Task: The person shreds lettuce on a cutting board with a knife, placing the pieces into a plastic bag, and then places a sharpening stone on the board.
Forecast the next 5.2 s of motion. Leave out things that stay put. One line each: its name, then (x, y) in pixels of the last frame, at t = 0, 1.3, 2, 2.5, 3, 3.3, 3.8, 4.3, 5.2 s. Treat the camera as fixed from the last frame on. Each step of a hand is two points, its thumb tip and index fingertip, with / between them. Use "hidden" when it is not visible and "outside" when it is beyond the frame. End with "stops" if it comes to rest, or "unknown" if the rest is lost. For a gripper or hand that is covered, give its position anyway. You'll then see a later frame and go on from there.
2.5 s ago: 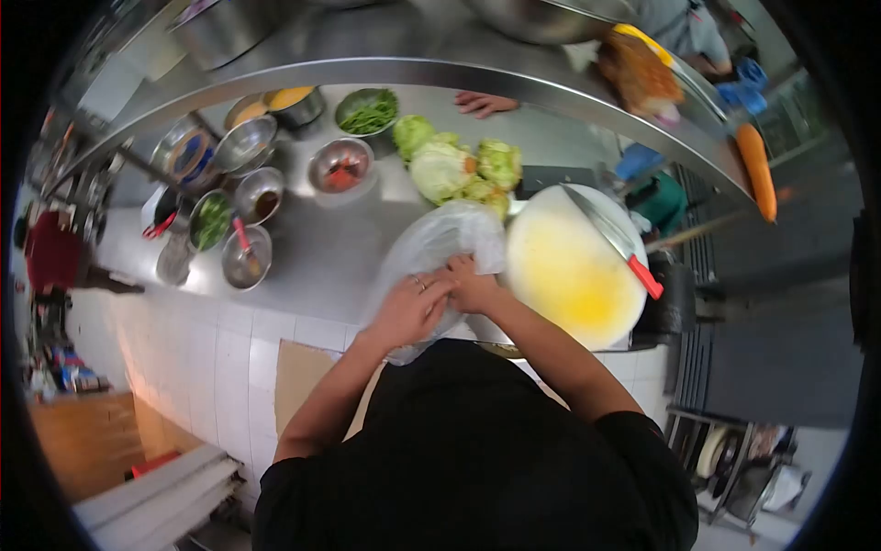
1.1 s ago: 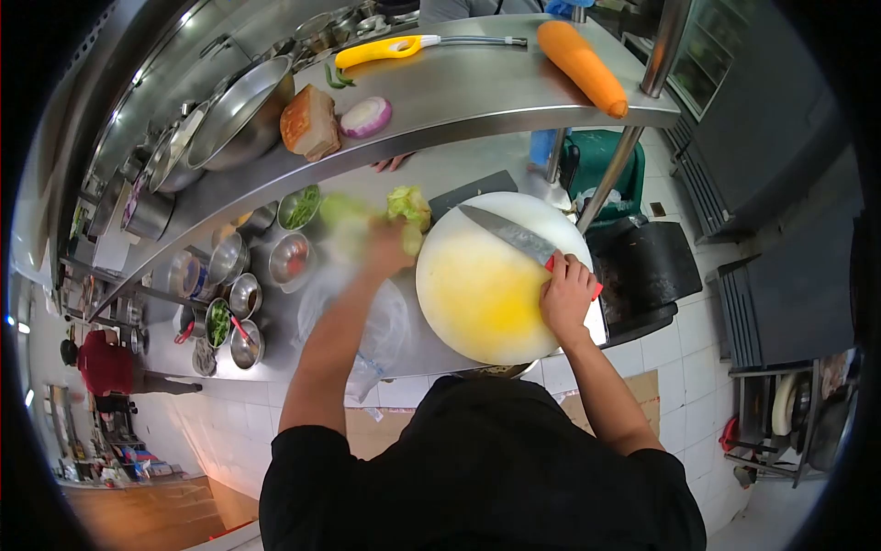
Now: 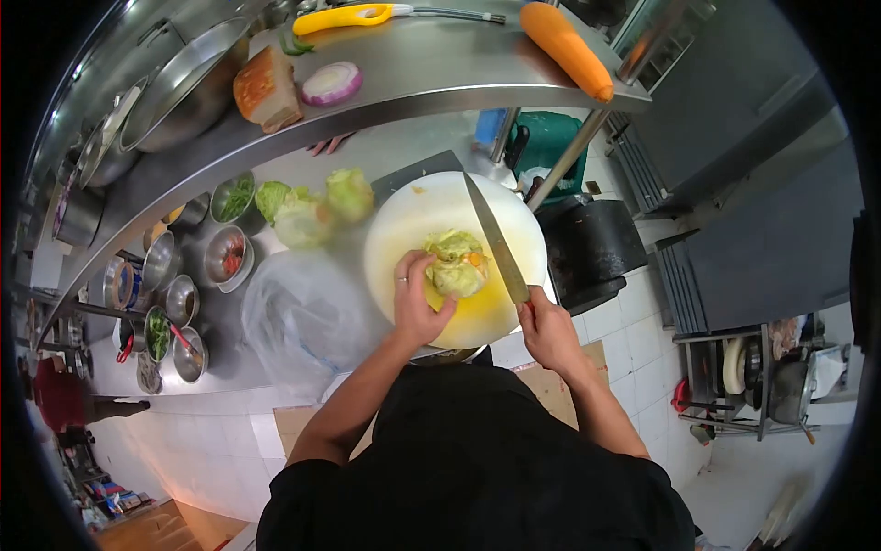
red-handled chef's knife: (504, 258) (455, 280) (492, 273) (512, 297) (473, 299) (466, 301) (480, 304) (500, 321) (546, 302)
iceberg lettuce portion: (454, 263) (443, 266) (407, 267) (437, 287) (439, 285) (437, 284) (423, 293) (457, 299) (457, 299)
iceberg lettuce half: hidden (462, 254) (496, 227) (496, 227) (496, 227) (496, 227) (496, 227) (504, 231) (429, 215)
left hand: (452, 289)/(431, 256) (427, 263)/(408, 252) (403, 276)/(366, 259) (424, 293)/(409, 262) (425, 284)/(405, 269) (423, 282)/(406, 270) (409, 288)/(390, 277) (504, 251)/(505, 192) (390, 244)/(355, 233)
right hand: (523, 305)/(527, 296) (482, 311)/(484, 304) (514, 304)/(524, 303) (537, 329)/(545, 324) (508, 337)/(512, 330) (497, 335)/(495, 328) (494, 330)/(502, 328) (508, 342)/(514, 340) (559, 334)/(564, 332)

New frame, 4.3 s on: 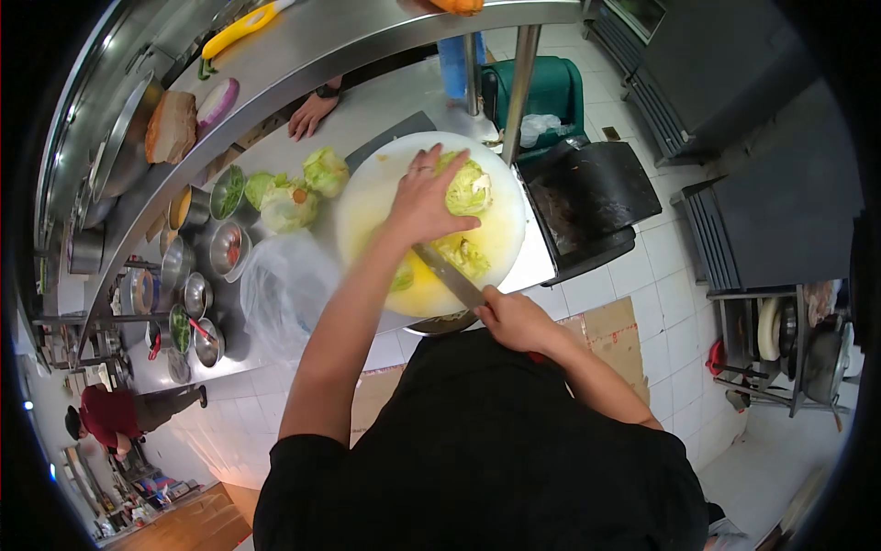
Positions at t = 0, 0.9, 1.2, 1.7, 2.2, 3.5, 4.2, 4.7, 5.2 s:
red-handled chef's knife: (461, 287) (507, 263) (524, 257) (496, 271) (492, 265) (475, 272) (469, 274) (465, 272) (458, 271)
iceberg lettuce portion: (396, 271) (396, 271) (388, 265) (423, 279) (427, 278) (418, 266) (410, 271) (409, 273) (400, 276)
iceberg lettuce half: (464, 187) (390, 181) stops
left hand: (467, 210)/(456, 146) (353, 217)/(325, 211) (384, 261)/(360, 245) (445, 309)/(443, 291) (459, 297)/(435, 257) (433, 271)/(432, 260) (430, 269)/(428, 258) (429, 269)/(427, 261) (419, 271)/(418, 266)
right hand: (478, 308)/(490, 305) (534, 298)/(544, 295) (542, 283)/(552, 289) (522, 305)/(537, 302) (520, 298)/(534, 295) (515, 294)/(524, 288) (505, 300)/(514, 291) (499, 300)/(509, 289) (492, 300)/(501, 290)

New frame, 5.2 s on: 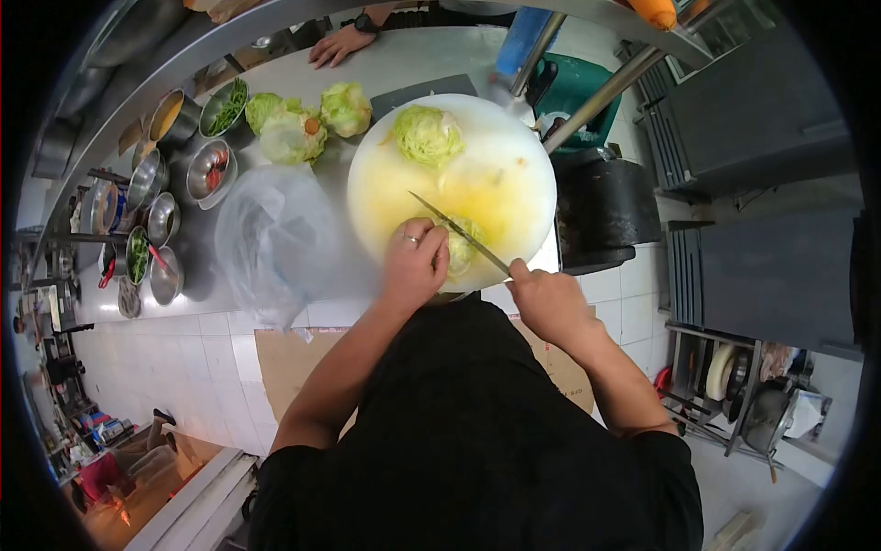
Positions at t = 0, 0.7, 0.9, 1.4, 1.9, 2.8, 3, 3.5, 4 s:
left hand: (441, 241)/(443, 235) (441, 239)/(444, 231) (442, 239)/(443, 232) (435, 242)/(439, 235) (437, 242)/(439, 235) (436, 243)/(438, 235) (426, 250)/(426, 240) stops
right hand: (512, 288)/(523, 280) (515, 287)/(520, 280) (514, 295)/(524, 289) (527, 297)/(532, 290) (514, 294)/(516, 287) (510, 298)/(516, 292) (500, 285)/(508, 280) (524, 302)/(521, 295) (516, 289)/(515, 281)

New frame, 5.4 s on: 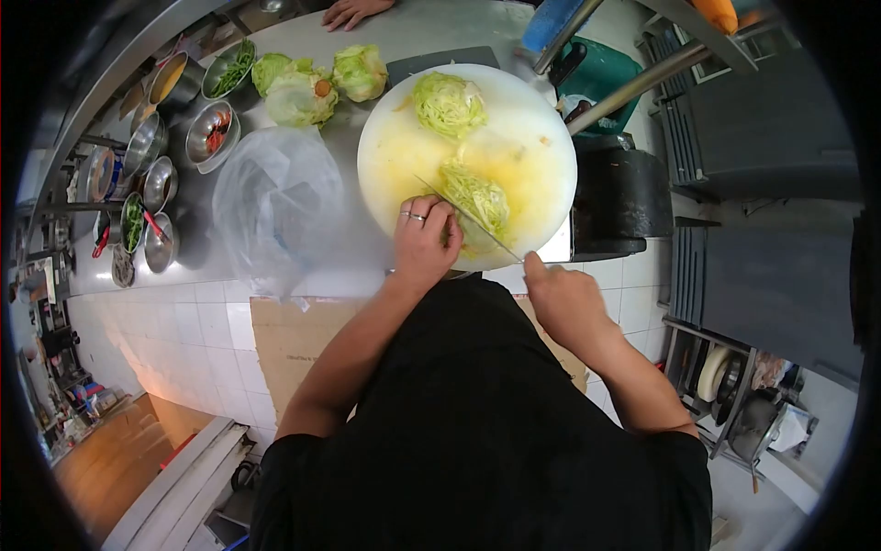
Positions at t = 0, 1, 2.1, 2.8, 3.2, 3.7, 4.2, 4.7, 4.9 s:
red-handled chef's knife: (496, 241) (497, 234) (492, 242) (480, 236) (487, 242) (481, 252) (475, 242) (480, 256) (471, 243)
left hand: (450, 219)/(450, 211) (445, 224)/(447, 214) (444, 221)/(447, 216) (444, 225)/(446, 219) (442, 226)/(445, 221) (440, 227)/(442, 221) (437, 233)/(439, 222) stops
right hand: (539, 283)/(541, 275) (539, 278)/(543, 271) (536, 285)/(538, 278) (521, 275)/(524, 271) (526, 275)/(530, 272) (508, 286)/(518, 281) (509, 275)/(515, 272) (510, 293)/(524, 287) (499, 277)/(510, 270)

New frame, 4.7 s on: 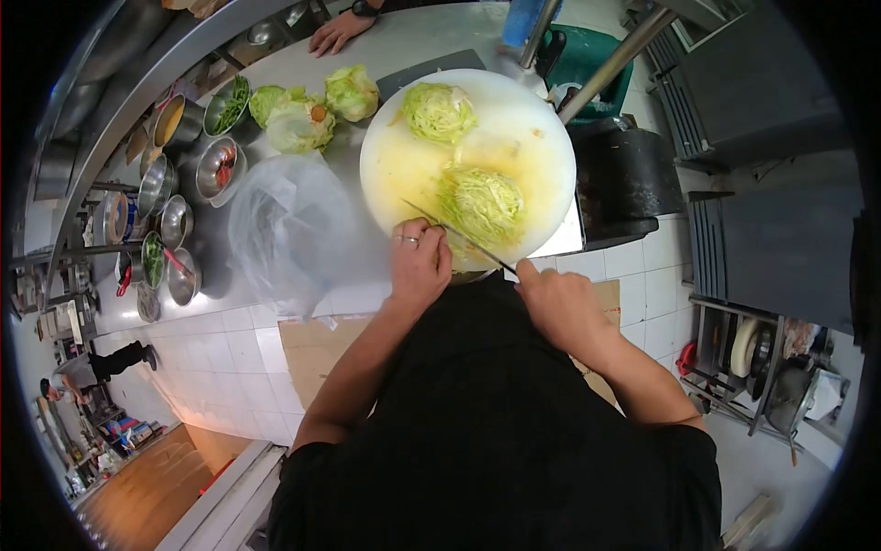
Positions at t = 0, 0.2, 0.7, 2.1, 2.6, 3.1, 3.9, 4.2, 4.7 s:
red-handled chef's knife: (487, 255) (479, 243) (482, 247) (464, 243) (571, 188) (542, 239) (343, 244) (382, 244) (364, 257)
iceberg lettuce portion: (480, 208) (481, 206) (480, 205) (479, 207) (484, 210) (492, 201) (288, 222) (298, 218) (285, 227)
left hand: (441, 240)/(442, 234) (440, 239)/(442, 233) (440, 241)/(441, 236) (433, 245)/(434, 239) (507, 262)/(451, 182) (524, 230)/(490, 172) (275, 208)/(262, 208) (276, 204)/(269, 197) (327, 237)/(312, 213)
right hand: (521, 288)/(534, 280) (509, 273)/(520, 265) (515, 280)/(528, 272) (496, 276)/(508, 264) (593, 233)/(602, 226) (552, 270)/(555, 274) (340, 252)/(355, 252) (395, 256)/(402, 259) (371, 270)/(368, 262)

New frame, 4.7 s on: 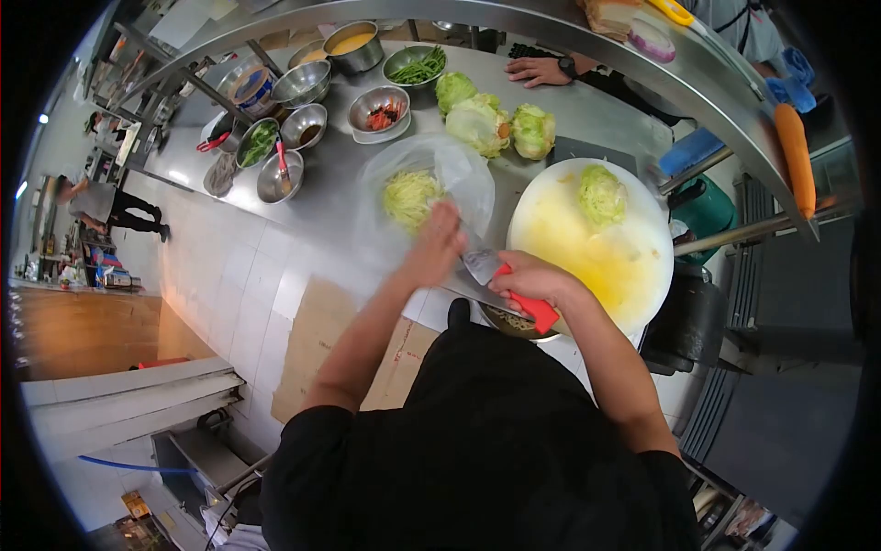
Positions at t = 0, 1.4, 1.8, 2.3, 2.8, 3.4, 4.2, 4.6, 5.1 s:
red-handled chef's knife: (490, 271) (614, 286) (616, 285) (592, 281) (617, 292) (692, 355) (633, 320) (643, 300) (638, 310)
iceberg lettuce half: (602, 196) (592, 242) (579, 238) (552, 231) (559, 228) (542, 230) (569, 282) (576, 287) (577, 284)
left hand: (464, 236)/(454, 207) (600, 241)/(588, 232) (586, 239)/(580, 227) (562, 232)/(554, 217) (566, 256)/(575, 231) (648, 227)/(629, 198) (592, 289)/(595, 261) (591, 297)/(598, 269) (588, 295)/(597, 274)
right hand: (493, 286)/(489, 277) (617, 339)/(625, 330) (614, 319)/(620, 316) (592, 312)/(596, 313) (612, 314)/(607, 322) (679, 382)/(680, 388) (632, 358)/(638, 355) (651, 341)/(659, 337) (658, 348)/(661, 337)

